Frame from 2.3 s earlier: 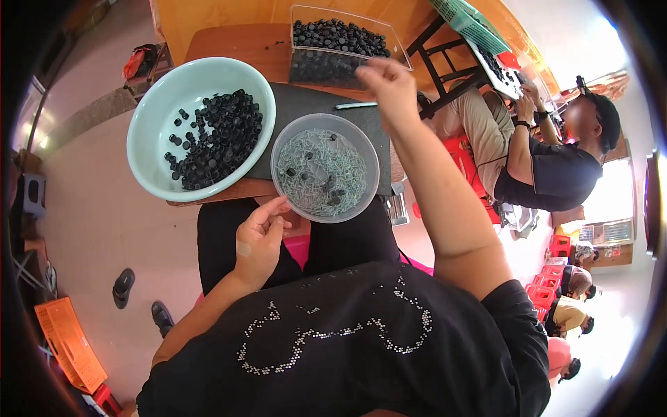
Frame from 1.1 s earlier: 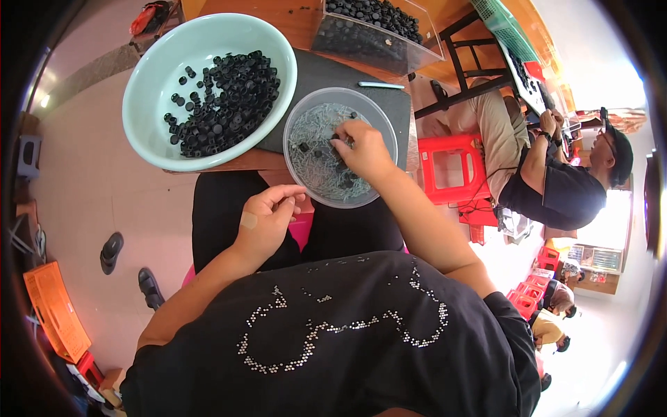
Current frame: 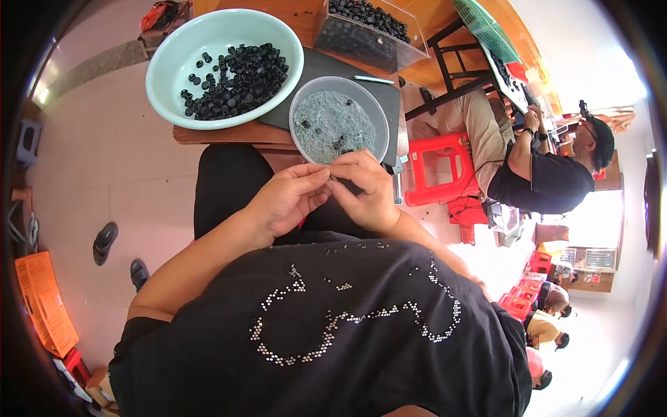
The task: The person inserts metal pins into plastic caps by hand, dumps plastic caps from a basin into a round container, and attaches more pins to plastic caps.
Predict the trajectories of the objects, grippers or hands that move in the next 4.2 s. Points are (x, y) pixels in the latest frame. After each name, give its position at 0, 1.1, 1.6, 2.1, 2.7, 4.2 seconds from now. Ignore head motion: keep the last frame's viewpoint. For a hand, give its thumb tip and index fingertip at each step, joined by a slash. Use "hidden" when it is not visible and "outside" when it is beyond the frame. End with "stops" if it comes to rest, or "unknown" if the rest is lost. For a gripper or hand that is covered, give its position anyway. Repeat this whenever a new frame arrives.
left hand: (323, 167)/(334, 168) (330, 179)/(341, 172) (328, 183)/(333, 178) (329, 184)/(333, 179) (333, 184)/(338, 180) (320, 178)/(324, 175)
right hand: (336, 180)/(336, 167) (361, 178)/(360, 182) (347, 190)/(347, 190) (348, 188)/(348, 187) (347, 188)/(344, 186) (333, 186)/(333, 177)

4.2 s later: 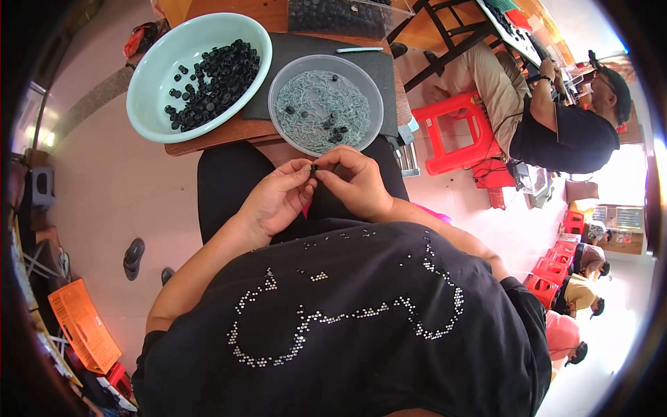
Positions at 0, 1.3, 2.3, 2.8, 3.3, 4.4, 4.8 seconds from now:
small black plastic cap: (314, 168) (362, 122) (359, 128) (357, 129) stops
wide black plastic cap: hidden (331, 116) (346, 129) (349, 126) (349, 129) stops
left hand: (307, 165)/(312, 160) (324, 108)/(338, 111) (341, 127)/(348, 118) (341, 125)/(347, 116) (338, 127)/(345, 117) (345, 126)/(353, 120) (345, 126)/(353, 124)
right hand: (323, 171)/(321, 162) (368, 126)/(368, 120) (364, 135)/(369, 125) (364, 137)/(368, 126) (365, 138)/(368, 126) (365, 139)/(368, 131) (364, 142)/(369, 136)

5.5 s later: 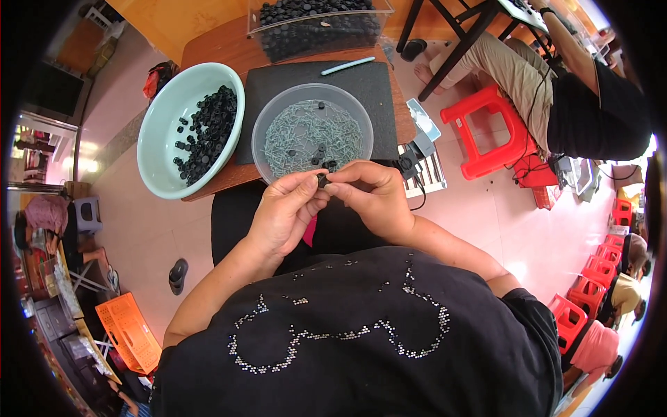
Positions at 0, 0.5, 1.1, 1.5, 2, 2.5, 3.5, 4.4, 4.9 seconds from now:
left hand: (313, 174)/(328, 170) (316, 176)/(327, 168) (325, 182)/(332, 165) (325, 183)/(330, 165) (326, 180)/(331, 162) (326, 182)/(332, 168) (327, 182)/(338, 168) (299, 206)/(307, 185) (294, 200)/(305, 189)
right hand: (335, 185)/(333, 181) (336, 184)/(336, 180) (339, 178)/(336, 170) (340, 175)/(340, 173) (341, 174)/(343, 177) (338, 180)/(340, 180) (328, 183)/(325, 171) (323, 183)/(323, 168) (310, 64)/(313, 61)

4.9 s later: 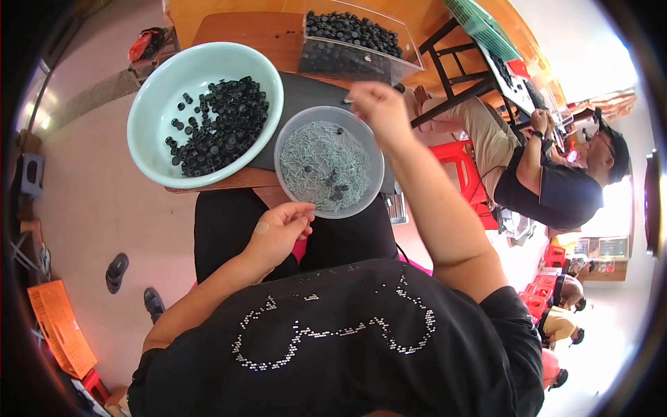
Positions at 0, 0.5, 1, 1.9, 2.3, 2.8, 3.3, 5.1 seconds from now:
small black plastic cap: hidden hidden hidden (342, 169) (344, 163) (319, 174) (289, 188) (304, 197)
left hand: (309, 215)/(318, 205) (299, 211)/(309, 205) (298, 206)/(308, 198) (301, 208)/(310, 202) (302, 208)/(311, 201) (307, 202)/(313, 201) (285, 186)/(292, 181) (299, 194)/(305, 190)
right hand: (358, 91)/(357, 89) (346, 151)/(344, 145) (332, 166)/(329, 155) (341, 165)/(341, 159) (350, 165)/(349, 157) (315, 211)/(312, 200) (304, 158)/(303, 158) (312, 197)/(311, 193)

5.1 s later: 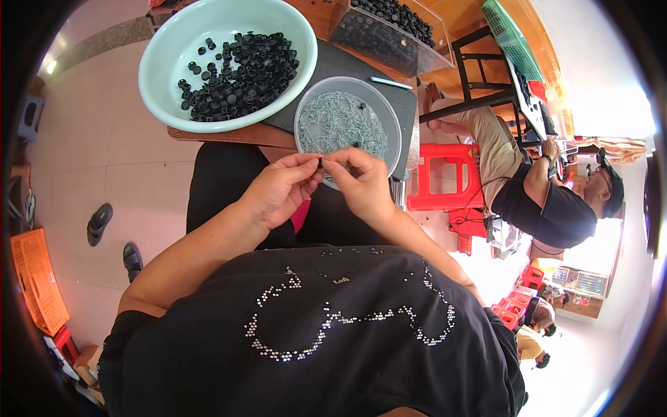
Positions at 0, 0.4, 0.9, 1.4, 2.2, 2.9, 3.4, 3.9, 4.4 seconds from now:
small black plastic cap: (320, 163) (334, 181) (339, 205) (391, 174) (392, 173) (391, 172) (384, 174) (386, 174) (379, 179)
thin metal pin: (322, 165) hidden hidden hidden hidden hidden hidden hidden (375, 178)
wide black plastic cap: hidden hidden hidden hidden (307, 60) (336, 125) (355, 171) (360, 171) (362, 171)
left hand: (315, 158)/(322, 155) (328, 175)/(337, 175) (335, 194)/(340, 197) (329, 128)/(327, 121) (312, 67)/(309, 60) (326, 131)/(325, 125) (359, 158)/(362, 161) (362, 161)/(363, 163) (360, 159)/(368, 169)
right hand: (329, 164)/(328, 159) (339, 186)/(341, 176) (347, 213)/(349, 200) (396, 177)/(394, 174) (402, 171)/(396, 170) (398, 173)/(395, 168) (390, 179)/(388, 173) (390, 178)/(389, 171) (383, 183)/(385, 175)

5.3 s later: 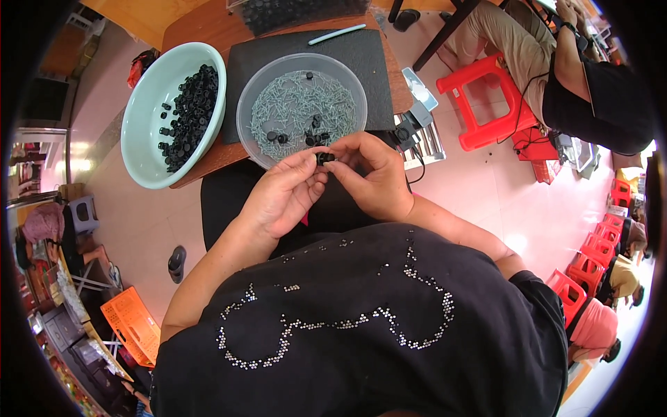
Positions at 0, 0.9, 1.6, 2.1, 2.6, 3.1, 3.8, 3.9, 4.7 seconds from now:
left hand: (312, 154)/(329, 148) (314, 154)/(327, 142) (315, 152)/(329, 141) (314, 150)/(330, 145) (318, 156)/(332, 149) (316, 153)/(331, 150) (316, 152)/(331, 150) (316, 152)/(331, 150) (327, 167)/(333, 150)

